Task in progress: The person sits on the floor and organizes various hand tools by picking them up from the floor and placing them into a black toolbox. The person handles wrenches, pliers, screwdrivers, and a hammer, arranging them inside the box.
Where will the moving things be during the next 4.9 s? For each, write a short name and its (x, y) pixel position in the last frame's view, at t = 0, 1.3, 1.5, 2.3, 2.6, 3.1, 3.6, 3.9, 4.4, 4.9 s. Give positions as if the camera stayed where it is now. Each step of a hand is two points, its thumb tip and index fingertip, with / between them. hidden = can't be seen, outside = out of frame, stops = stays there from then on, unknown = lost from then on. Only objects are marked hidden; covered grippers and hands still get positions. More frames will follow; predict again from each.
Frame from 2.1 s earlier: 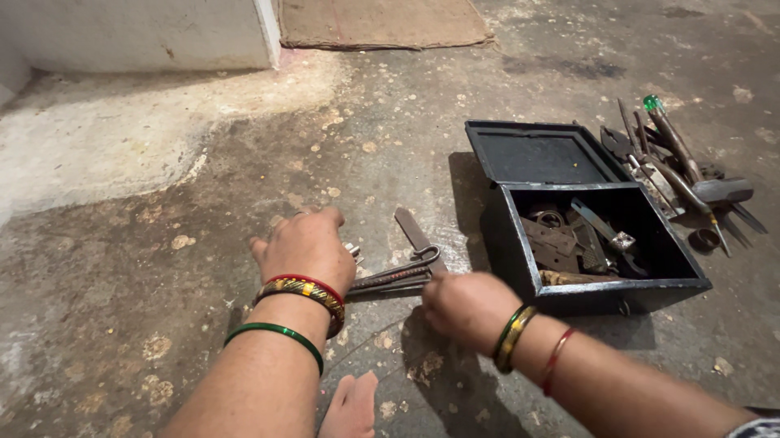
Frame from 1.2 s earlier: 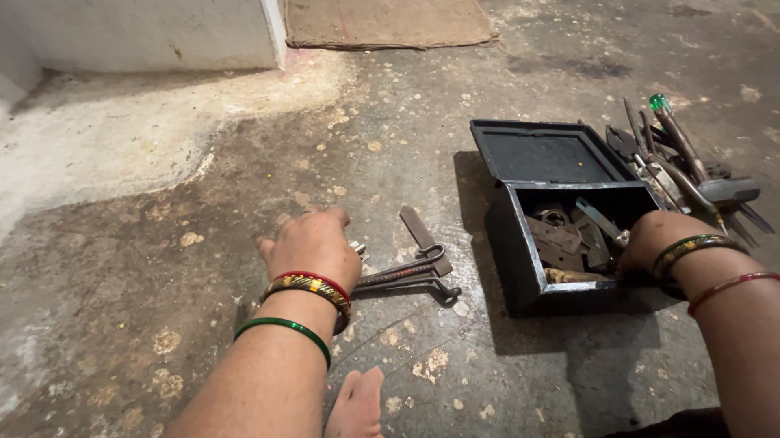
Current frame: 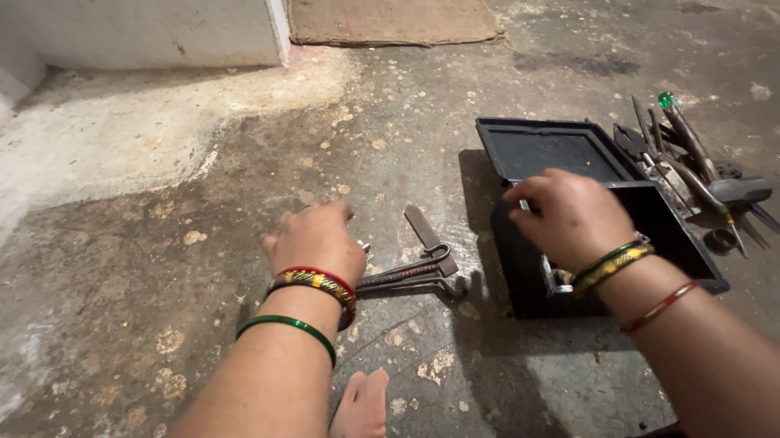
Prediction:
flat pointed metal file: (429, 238) (411, 230) (409, 229) (397, 235) (429, 221) (591, 174) (575, 185) (601, 197) (610, 208) (596, 209)
left hand: (335, 244)/(347, 217) (351, 240)/(359, 221) (349, 241)/(359, 223) (346, 237)/(357, 225) (345, 238)/(357, 225) (346, 248)/(360, 225) (343, 244)/(355, 222) stops
right hand: (515, 215)/(512, 198) (420, 255)/(431, 242) (419, 255)/(429, 238) (410, 245)/(412, 235) (442, 236)/(443, 218) (587, 198)/(593, 183) (585, 206)/(585, 189) (620, 215)/(612, 194) (622, 231)/(626, 207) (604, 233)/(606, 220)

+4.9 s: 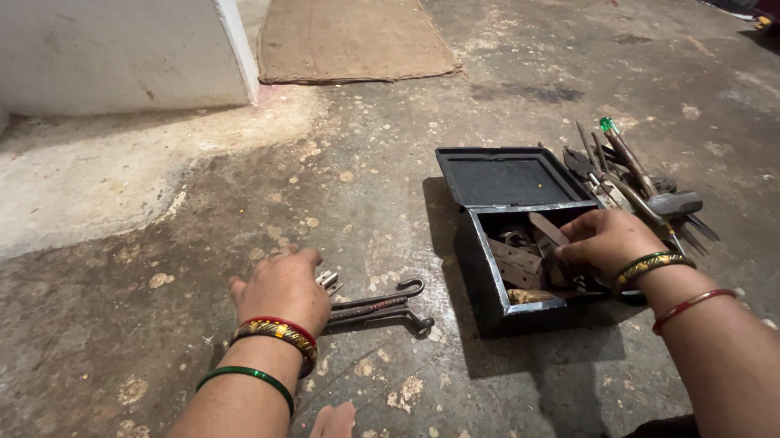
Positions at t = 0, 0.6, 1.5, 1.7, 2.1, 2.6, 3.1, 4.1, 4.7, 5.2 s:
flat pointed metal file: (552, 232) (595, 228) hidden hidden hidden hidden hidden hidden hidden hidden
silver sliding door bolt: (328, 283) (328, 283) (328, 283) (328, 283) (328, 283) (350, 283) (372, 283) (587, 206) (603, 240) (584, 248)
left hand: (303, 284)/(317, 265) (303, 288)/(316, 271) (291, 277)/(296, 245) (292, 273)/(292, 242) (289, 268)/(282, 226) (293, 251)/(288, 215) (287, 260)/(289, 220) (331, 310)/(316, 249) (315, 293)/(317, 252) (317, 293)/(318, 255)
right hand: (563, 254)/(564, 241) (586, 252)/(609, 232) (515, 238)/(513, 210) (455, 249)/(451, 231) (345, 289)/(329, 271) (315, 320)/(310, 303) (401, 292)/(388, 273) (603, 236)/(614, 201) (613, 251)/(615, 244) (591, 254)/(598, 240)

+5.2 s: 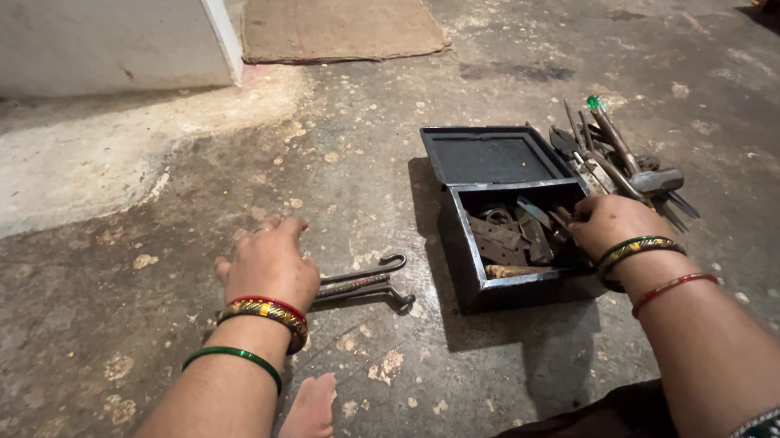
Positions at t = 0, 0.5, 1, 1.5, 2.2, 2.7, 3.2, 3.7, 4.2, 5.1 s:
silver sliding door bolt: (564, 221) (562, 221) (571, 227) (580, 233) stops
thin hooked metal rod: (352, 274) (352, 274) (352, 274) (352, 274) (352, 274) (345, 281) (344, 285) (354, 276) (344, 232) (519, 207)
left hand: (302, 266)/(303, 229) (302, 263)/(304, 228) (290, 257)/(293, 222) (280, 239)/(268, 205) (304, 247)/(291, 210) (307, 248)/(294, 210) (306, 249)/(296, 212) (304, 250)/(297, 214) (298, 241)/(280, 185) (292, 250)/(279, 201)
right hand: (571, 227)/(578, 214) (570, 232)/(559, 219) (551, 243)/(563, 221) (468, 233)/(464, 205) (376, 262)/(362, 252) (380, 275)/(370, 275) (380, 271)/(372, 275) (392, 261)/(389, 262) (379, 255)/(384, 253) (558, 224)/(558, 222)

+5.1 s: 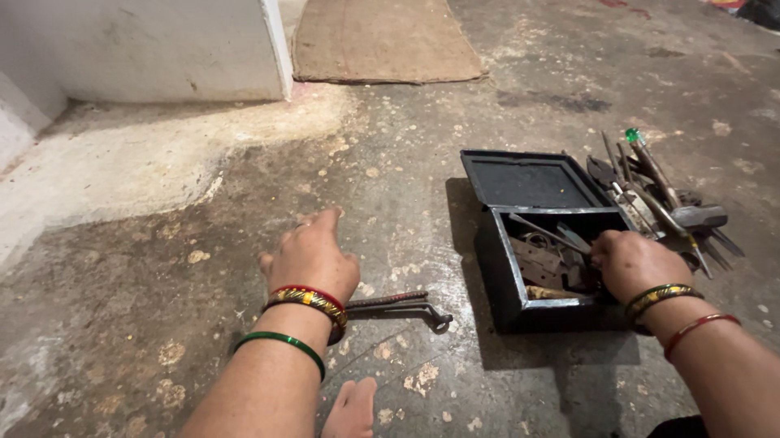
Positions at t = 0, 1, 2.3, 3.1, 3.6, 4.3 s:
short pointed iron chisel: hidden hidden hidden (388, 323) (392, 318) (417, 322)
left hand: (343, 260)/(333, 213) (348, 264)/(338, 220) (342, 270)/(336, 230) stops
right hand: (598, 256)/(597, 254) (589, 252)/(576, 237) (429, 266)/(409, 254) (426, 348)/(415, 337) (420, 335)/(410, 314) (446, 324)/(441, 321)

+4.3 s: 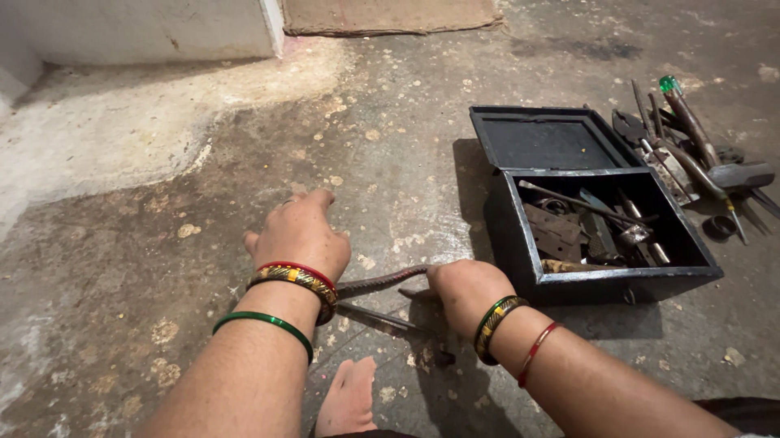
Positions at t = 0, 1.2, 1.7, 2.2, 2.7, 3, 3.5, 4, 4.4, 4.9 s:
short pointed iron chisel: (417, 294) (594, 260) (591, 260) (612, 261) stops
dark offset ring spanner: (358, 311) (358, 311) (358, 311) (358, 311) (358, 311) (358, 311) (356, 303) (358, 302) (364, 296) (364, 296)
right hand: (449, 295)/(443, 292) (627, 255)/(611, 256) (621, 261)/(605, 257) (601, 225)/(598, 217) (468, 225)/(463, 222) (415, 295)/(409, 288) (419, 320)/(416, 311) (398, 303)/(377, 267) (397, 308)/(391, 296) (408, 288)/(390, 277)

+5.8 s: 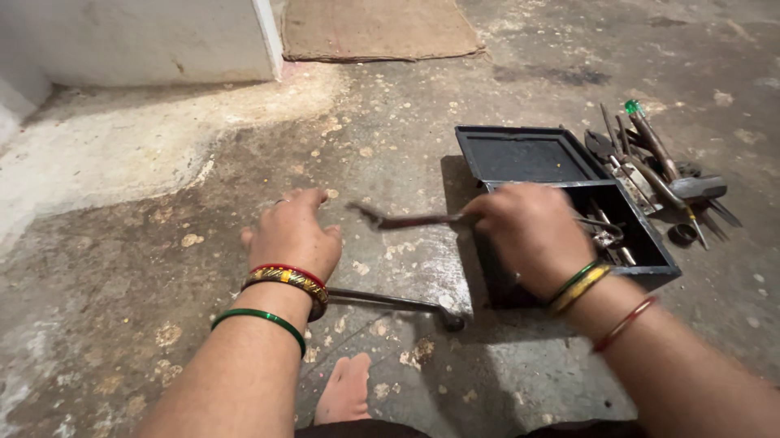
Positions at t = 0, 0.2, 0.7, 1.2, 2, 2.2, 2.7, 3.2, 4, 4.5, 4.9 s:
ribbed rusty bent bar: (417, 220) (511, 189) (576, 224) (572, 226) (584, 234) (582, 234) (566, 234) (541, 219) (568, 234) stops
left hand: (334, 234)/(322, 196) (334, 237)/(325, 203) (338, 239)/(333, 204) (338, 240)/(333, 205) (342, 244)/(335, 211) (343, 244)/(336, 213) (337, 243)/(330, 211) (338, 240)/(332, 209) (337, 238)/(329, 203) (333, 242)/(330, 209) (341, 243)/(332, 210)
right hand: (481, 220)/(470, 220) (569, 191)/(562, 186) (638, 229)/(629, 229) (614, 223)/(602, 220) (674, 235)/(663, 227) (646, 254)/(649, 250) (627, 256)/(614, 250) (555, 224)/(551, 220) (430, 323)/(411, 300) (434, 304)/(410, 286) (428, 322)/(422, 312)

